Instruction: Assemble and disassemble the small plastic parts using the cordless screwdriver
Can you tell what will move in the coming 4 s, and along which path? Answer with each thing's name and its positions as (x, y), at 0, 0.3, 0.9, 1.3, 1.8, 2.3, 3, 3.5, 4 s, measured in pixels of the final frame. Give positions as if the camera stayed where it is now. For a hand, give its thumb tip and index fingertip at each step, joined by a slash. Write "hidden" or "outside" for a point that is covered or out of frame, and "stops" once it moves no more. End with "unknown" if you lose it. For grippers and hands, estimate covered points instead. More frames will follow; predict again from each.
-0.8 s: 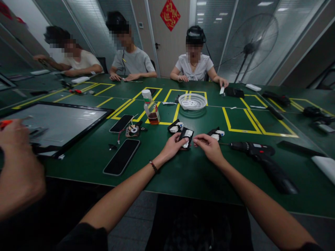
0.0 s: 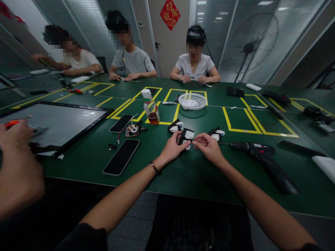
black and white plastic module: (186, 137) (187, 139) (188, 140) (189, 140) (189, 140) (188, 140) (190, 143) stops
left hand: (190, 142)/(186, 134) (190, 143)/(187, 136) (190, 141)/(190, 136) (190, 140)/(192, 139) (191, 141)/(191, 138) (189, 138)/(191, 138) (191, 143)/(193, 139) stops
right hand: (194, 143)/(195, 140) (194, 144)/(195, 141) (194, 144)/(195, 141) (194, 144)/(194, 141) (194, 143)/(195, 140) (194, 142)/(195, 139) (195, 141)/(192, 133) stops

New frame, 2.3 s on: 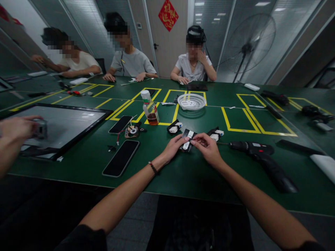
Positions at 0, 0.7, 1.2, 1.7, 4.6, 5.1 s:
black and white plastic module: (187, 140) (189, 144) (189, 143) (190, 143) (178, 131) (197, 134)
left hand: (188, 138)/(190, 138) (191, 144)/(192, 139) (189, 141)/(193, 139) (189, 143)/(193, 140) (177, 126)/(181, 127) (198, 135)/(201, 133)
right hand: (194, 142)/(194, 140) (194, 141)/(191, 133) (193, 144)/(191, 134) (194, 144)/(192, 134) (263, 164)/(268, 162) (220, 138)/(215, 133)

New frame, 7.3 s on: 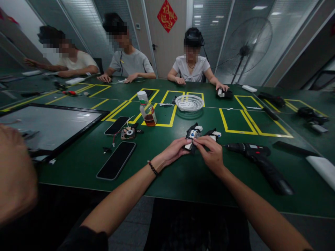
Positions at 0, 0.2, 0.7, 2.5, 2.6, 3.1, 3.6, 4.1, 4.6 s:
black and white plastic module: (192, 139) (191, 139) (190, 137) (178, 133) (178, 132) (173, 130) stops
black cordless screwdriver: (257, 155) (257, 155) (257, 155) (266, 155) (278, 151) (223, 136) (229, 141) (226, 143) (225, 143)
left hand: (191, 141)/(194, 140) (191, 141)/(194, 139) (192, 143)/(192, 134) (181, 134)/(177, 129) (181, 134)/(178, 129) (176, 131)/(173, 126) (178, 132)/(173, 125) stops
right hand: (197, 144)/(193, 141) (198, 144)/(193, 142) (196, 143)/(194, 139) (266, 169)/(269, 161) (268, 166)/(267, 158) (228, 140)/(217, 138) (231, 141)/(222, 141) (228, 144)/(220, 147) (227, 144)/(219, 149)

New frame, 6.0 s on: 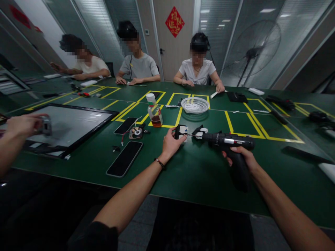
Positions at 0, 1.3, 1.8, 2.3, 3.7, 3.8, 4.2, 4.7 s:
black cordless screwdriver: (232, 146) (232, 147) (232, 147) (231, 147) (231, 147) (231, 147) (231, 147) (254, 161)
left hand: (186, 136)/(178, 128) (187, 134)/(181, 128) (187, 136)/(181, 128) (187, 137)/(178, 127) (187, 137)/(178, 128) (187, 137)/(178, 128) (183, 131)/(179, 128) (184, 146)/(181, 131)
right hand: (232, 148)/(224, 147) (232, 149)/(224, 151) (231, 149)/(223, 150) (231, 150)/(223, 151) (230, 150)/(224, 152) (230, 149)/(223, 153) (231, 149)/(222, 152) (251, 161)/(243, 166)

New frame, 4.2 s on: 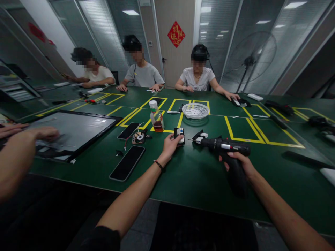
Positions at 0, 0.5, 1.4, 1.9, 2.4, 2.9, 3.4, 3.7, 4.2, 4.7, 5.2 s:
black and white plastic module: (180, 136) (182, 142) (182, 146) (173, 127) (177, 133) (180, 133) (179, 133) (183, 134) (184, 136) stops
black cordless screwdriver: (229, 151) (251, 165) (278, 167) (276, 166) stops
small black plastic piece: hidden hidden hidden (185, 159) (185, 151) (185, 142) (185, 133) (184, 135) (186, 137) (186, 138) hidden
left hand: (183, 136)/(180, 133) (184, 150)/(182, 136) (181, 154)/(183, 138) (175, 126)/(177, 128) (179, 132)/(180, 132) (182, 134)/(181, 133) (183, 136)/(181, 132) (186, 140)/(181, 128) (189, 143)/(184, 129) (189, 144)/(184, 129) (189, 146)/(185, 129)
right hand: (229, 153)/(221, 156) (250, 165)/(242, 170) (281, 164)/(289, 174) unknown

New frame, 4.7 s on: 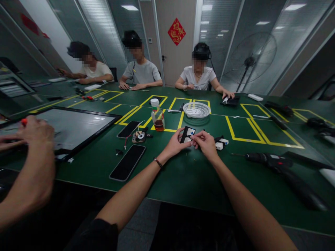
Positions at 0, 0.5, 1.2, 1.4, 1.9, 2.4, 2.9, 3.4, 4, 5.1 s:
black and white plastic module: (187, 136) (188, 138) (190, 136) (189, 137) (180, 132) (181, 132) (182, 133) (186, 135) (186, 136) (181, 133)
left hand: (193, 143)/(188, 129) (193, 146)/(188, 128) (192, 140)/(189, 129) (191, 140)/(189, 130) (181, 131)/(180, 127) (182, 132)/(182, 127) (185, 134)/(181, 127) (188, 138)/(184, 128) (189, 139)/(185, 128) (182, 132)/(182, 128)
right hand: (193, 137)/(195, 138) (193, 139)/(195, 139) (194, 138)/(197, 138) (194, 138)/(195, 138) (185, 153)/(186, 152) (189, 153)/(189, 154) (190, 143)/(189, 143) (193, 138)/(192, 136) (192, 140)/(194, 137) (198, 160)/(195, 161)

